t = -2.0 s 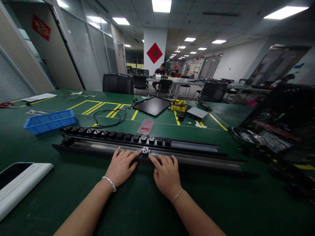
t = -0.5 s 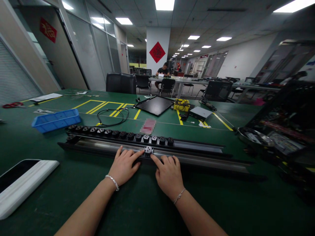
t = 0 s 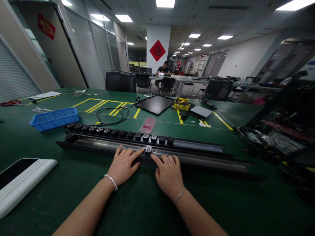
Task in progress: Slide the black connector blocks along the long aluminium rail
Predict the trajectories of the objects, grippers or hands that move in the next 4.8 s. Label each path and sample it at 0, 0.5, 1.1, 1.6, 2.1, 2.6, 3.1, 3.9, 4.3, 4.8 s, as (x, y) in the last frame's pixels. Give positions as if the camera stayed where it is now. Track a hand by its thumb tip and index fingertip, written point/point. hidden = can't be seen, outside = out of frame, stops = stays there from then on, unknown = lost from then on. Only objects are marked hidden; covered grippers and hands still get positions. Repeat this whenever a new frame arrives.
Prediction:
black connector block: (148, 149) (148, 149) (149, 150) (149, 150) (150, 150) (151, 149) (153, 150) stops

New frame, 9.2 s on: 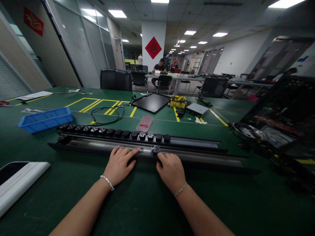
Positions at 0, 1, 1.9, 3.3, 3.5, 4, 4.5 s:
right hand: (160, 162)/(158, 160) (160, 162)/(159, 162) (166, 164)/(160, 157) (165, 163)/(163, 159) (165, 163)/(162, 158) stops

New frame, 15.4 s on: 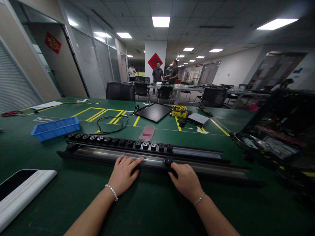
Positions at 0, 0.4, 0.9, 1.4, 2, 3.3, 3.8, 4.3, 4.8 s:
right hand: (172, 173)/(171, 171) (175, 173)/(171, 171) (176, 173)/(171, 168) (176, 173)/(172, 169) (177, 173)/(173, 170) stops

